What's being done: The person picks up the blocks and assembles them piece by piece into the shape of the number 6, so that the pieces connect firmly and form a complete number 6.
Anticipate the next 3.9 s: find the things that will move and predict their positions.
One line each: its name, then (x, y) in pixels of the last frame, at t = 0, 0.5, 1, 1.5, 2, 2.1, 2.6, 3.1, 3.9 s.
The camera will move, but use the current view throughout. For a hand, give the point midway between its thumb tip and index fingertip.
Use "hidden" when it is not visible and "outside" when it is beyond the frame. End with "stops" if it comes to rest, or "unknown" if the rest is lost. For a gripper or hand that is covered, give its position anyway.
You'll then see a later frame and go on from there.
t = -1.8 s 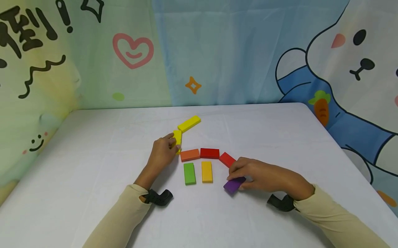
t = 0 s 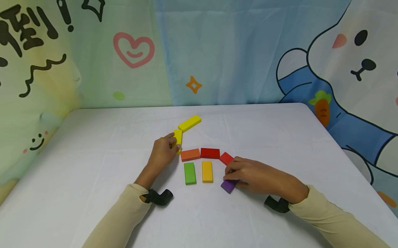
green block: (190, 174) (190, 174) (190, 174) (190, 174) (190, 174) (191, 173) (190, 173) (190, 177) (177, 168)
left hand: (184, 148) (185, 146) (183, 139) (188, 156) (195, 172) (196, 172) (197, 170) (197, 171) (182, 160)
right hand: (234, 182) (231, 173) (223, 166) (218, 167) (212, 172) stops

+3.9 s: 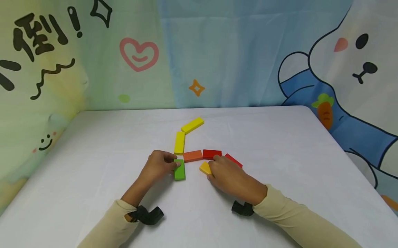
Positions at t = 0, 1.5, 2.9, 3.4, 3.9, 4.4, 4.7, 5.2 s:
golden yellow block: (208, 169) (198, 178) (188, 180) stops
left hand: (184, 161) (181, 156) (181, 156) (181, 156) (181, 156) (183, 160) (187, 168) (188, 170)
right hand: (214, 174) (202, 177) (195, 182) stops

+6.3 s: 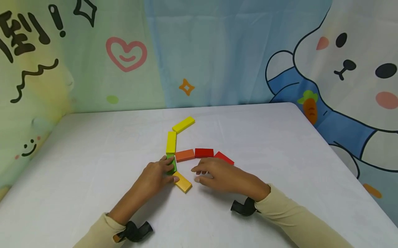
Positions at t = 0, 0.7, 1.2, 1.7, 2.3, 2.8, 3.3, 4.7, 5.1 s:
purple block: (224, 177) (223, 179) (223, 179) (222, 181) (222, 181) (221, 181) (219, 182) (205, 187) (203, 186)
right hand: (199, 175) (220, 178) (221, 181) (222, 182) (222, 182) (221, 182) (218, 183) (203, 188) (202, 187)

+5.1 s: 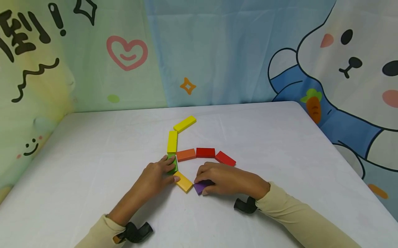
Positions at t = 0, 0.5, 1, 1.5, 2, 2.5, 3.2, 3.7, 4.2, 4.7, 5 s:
red block: (226, 159) (226, 159) (226, 159) (226, 160) (225, 161) (226, 160) (226, 161) (227, 163) (223, 167) (222, 165) (220, 167)
right hand: (203, 187) (203, 187) (202, 184) (217, 171) (227, 164) (230, 160) (228, 160) (228, 163) (224, 168) (222, 166) (220, 167)

